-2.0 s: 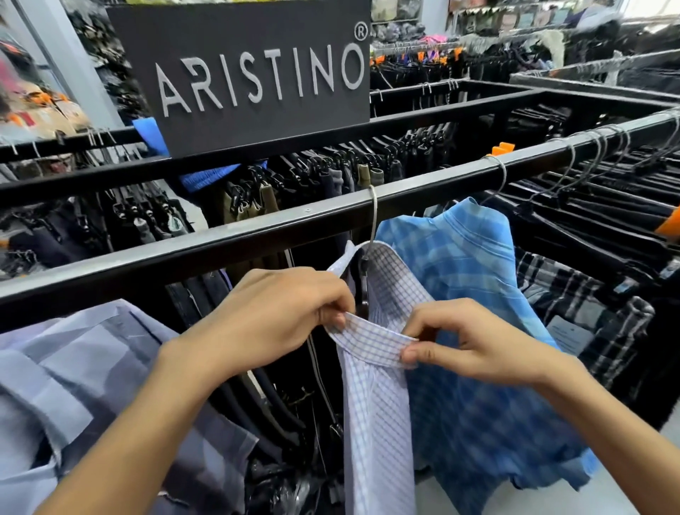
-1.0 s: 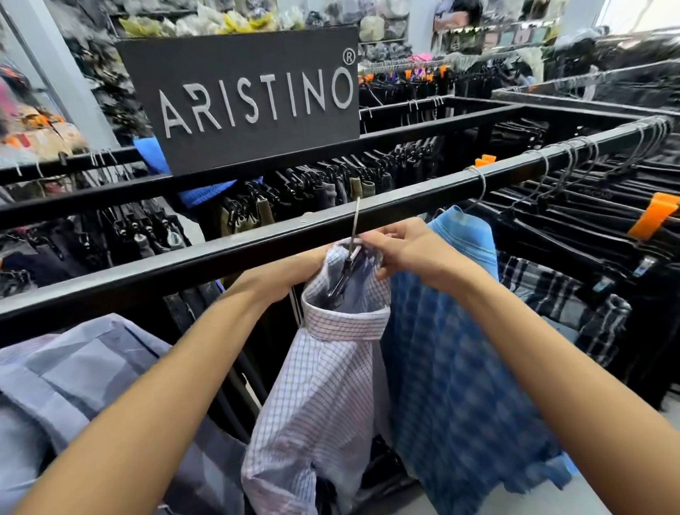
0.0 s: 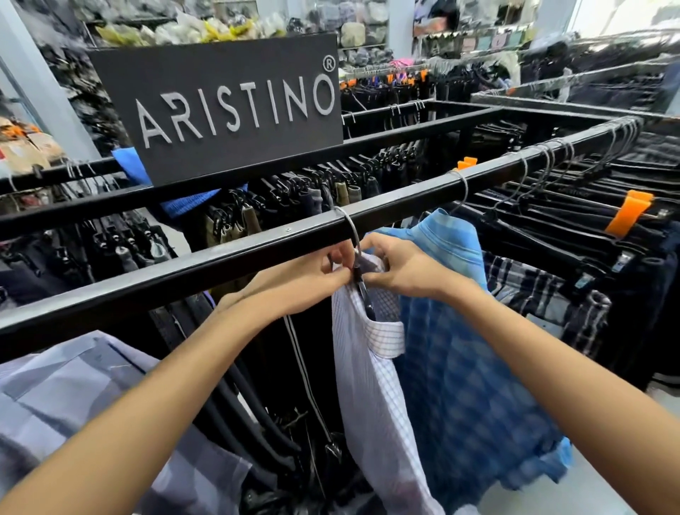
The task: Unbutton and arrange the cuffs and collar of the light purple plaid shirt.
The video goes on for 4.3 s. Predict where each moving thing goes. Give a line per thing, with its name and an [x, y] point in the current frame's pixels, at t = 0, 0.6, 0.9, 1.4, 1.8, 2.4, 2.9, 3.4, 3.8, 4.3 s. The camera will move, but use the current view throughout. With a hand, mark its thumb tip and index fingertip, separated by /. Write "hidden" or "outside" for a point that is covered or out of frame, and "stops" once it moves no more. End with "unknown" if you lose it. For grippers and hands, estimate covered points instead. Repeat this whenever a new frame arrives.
light purple plaid shirt on hanger: [372, 393] [403, 407] [391, 406] [388, 400] [372, 397] [397, 407] [399, 404] [404, 385] [403, 392] [394, 381]
left hand: [344, 269]/[346, 269] [372, 298]/[364, 299] [349, 295]/[361, 300] [329, 293]/[366, 306] [315, 291]/[345, 301] [366, 287]/[360, 294] [338, 267]/[333, 278] [331, 292]/[341, 270] [283, 317]/[282, 320] [297, 287]/[303, 281]
right hand: [359, 280]/[356, 260] [378, 273]/[360, 256] [369, 276]/[358, 257] [359, 259]/[356, 245] [362, 265]/[378, 262] [388, 280]/[383, 287] [386, 331]/[412, 331] [401, 334]/[431, 314] [437, 336]/[432, 304] [448, 359]/[439, 340]

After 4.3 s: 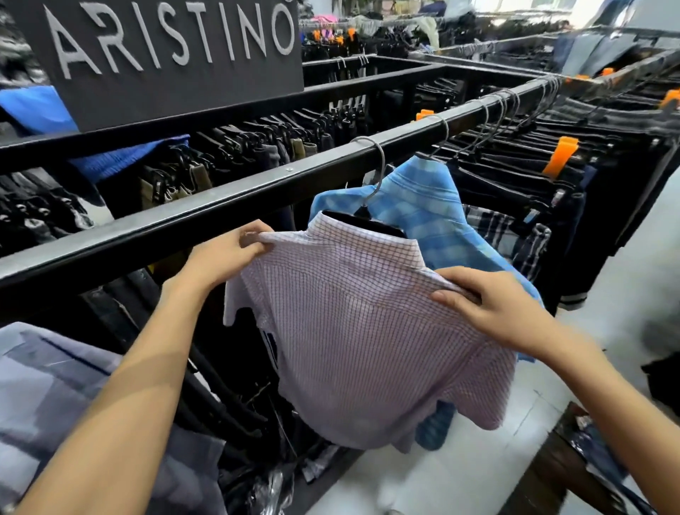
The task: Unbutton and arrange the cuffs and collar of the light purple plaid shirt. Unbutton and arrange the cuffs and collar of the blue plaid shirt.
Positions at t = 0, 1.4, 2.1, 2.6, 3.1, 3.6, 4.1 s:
light purple plaid shirt on hanger: [361, 334] outside [335, 364] stops
blue plaid shirt on hanger: [436, 228] [436, 228] [436, 228] [436, 228] [534, 295] [490, 298] [480, 305]
left hand: [272, 247]/[277, 241] outside outside [432, 297]/[445, 279] [445, 196]/[449, 192] [405, 224]/[402, 189] [387, 230]/[379, 233]
right hand: [435, 293]/[424, 279] outside outside [457, 257]/[439, 238] [450, 207]/[427, 179] [412, 235]/[386, 198] [422, 258]/[409, 233]

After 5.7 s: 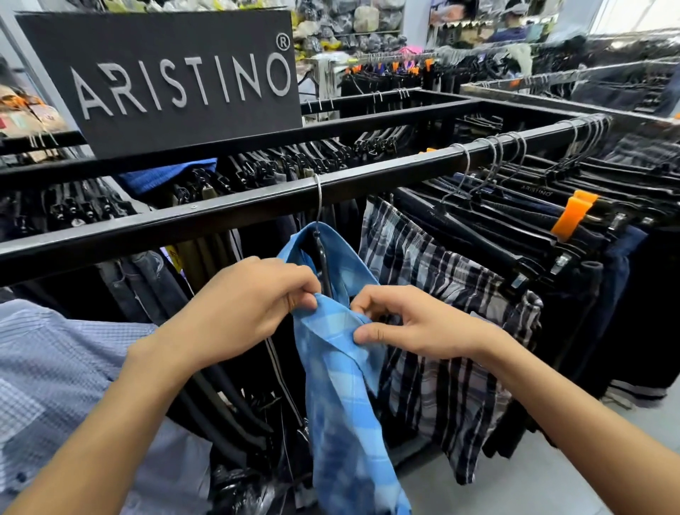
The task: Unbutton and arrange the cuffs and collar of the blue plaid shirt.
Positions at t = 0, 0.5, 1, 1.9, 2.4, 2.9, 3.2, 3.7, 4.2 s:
blue plaid shirt on hanger: [342, 388] [323, 391] [329, 366] [315, 384] [324, 382] [333, 376] [346, 378] [354, 380] [355, 407]
left hand: [305, 295]/[313, 296] [319, 289]/[308, 293] [295, 234]/[295, 226] [288, 239]/[295, 219] [308, 243]/[305, 239] [310, 238]/[296, 225] [308, 279]/[314, 284] [365, 417]/[374, 420] outside
right hand: [353, 334]/[355, 327] [347, 331]/[331, 313] [338, 259]/[340, 226] [320, 207]/[322, 223] [321, 257]/[321, 236] [337, 250]/[328, 236] [363, 277]/[361, 267] [387, 411]/[389, 421] outside/[399, 510]

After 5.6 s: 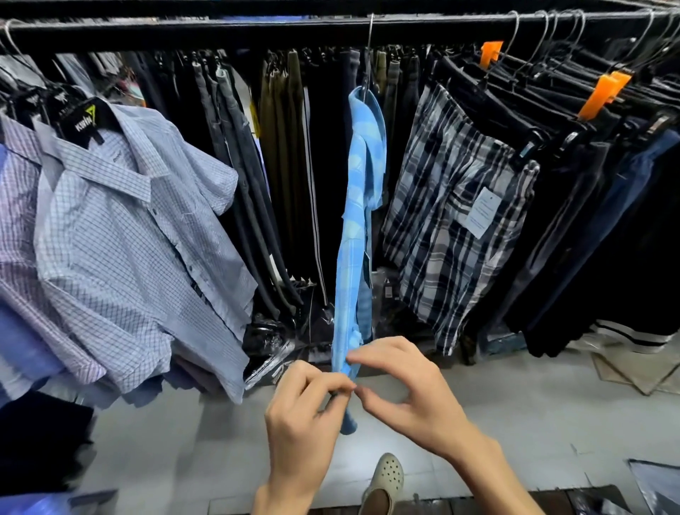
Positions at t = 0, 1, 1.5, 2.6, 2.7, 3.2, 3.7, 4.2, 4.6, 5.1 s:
blue plaid shirt on hanger: [354, 250] [345, 251] [341, 258] [363, 256] [362, 257] [360, 263] [341, 256] [352, 232] [374, 227] [373, 205]
left hand: [340, 377]/[347, 380] [319, 396]/[319, 396] [319, 399]/[315, 404] [308, 298]/[334, 312] [297, 297]/[319, 301] [306, 343]/[310, 331] [284, 325]/[299, 343] [323, 320]/[336, 309] [360, 209]/[365, 185] [350, 152]/[348, 128]
right hand: [358, 385]/[350, 354] [339, 388]/[345, 393] [332, 397]/[330, 392] [354, 381]/[365, 367] [358, 368]/[369, 364] [374, 330]/[372, 346] [324, 354]/[347, 335] [371, 296]/[372, 282] [367, 181]/[370, 155] [356, 115]/[379, 81]

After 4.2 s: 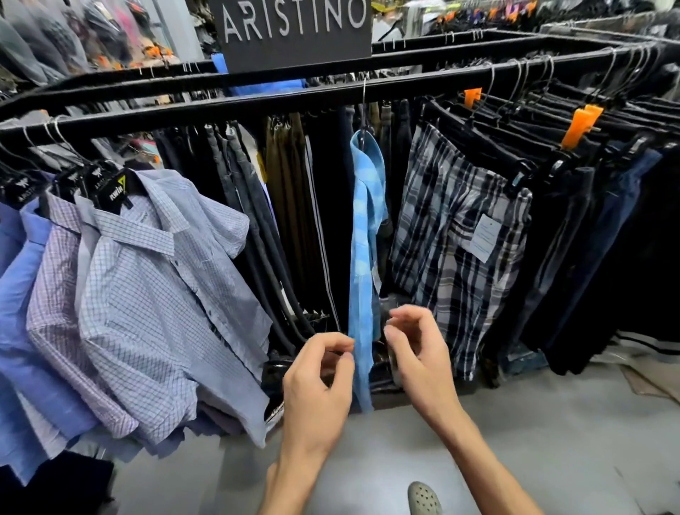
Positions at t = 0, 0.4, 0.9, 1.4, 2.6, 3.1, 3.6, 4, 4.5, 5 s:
blue plaid shirt on hanger: [363, 271] [384, 264] [380, 243] [351, 235] [314, 274] [303, 280] [301, 269] [348, 212] [288, 254] [205, 291]
left hand: [343, 358]/[356, 347] [369, 249]/[371, 227] [355, 197]/[351, 177] [320, 196]/[315, 173] [391, 206]/[383, 190] [383, 209]/[358, 195] [372, 183]/[380, 165] [320, 181]/[315, 161] [226, 202]/[223, 208] [125, 222]/[128, 228]
right hand: [387, 330]/[387, 317] [373, 222]/[373, 198] [357, 164]/[375, 131] [313, 157]/[328, 131] [375, 186]/[386, 167] [390, 233]/[389, 234] [379, 198]/[380, 188] [340, 140]/[339, 143] [233, 158]/[245, 160] [117, 170]/[134, 179]

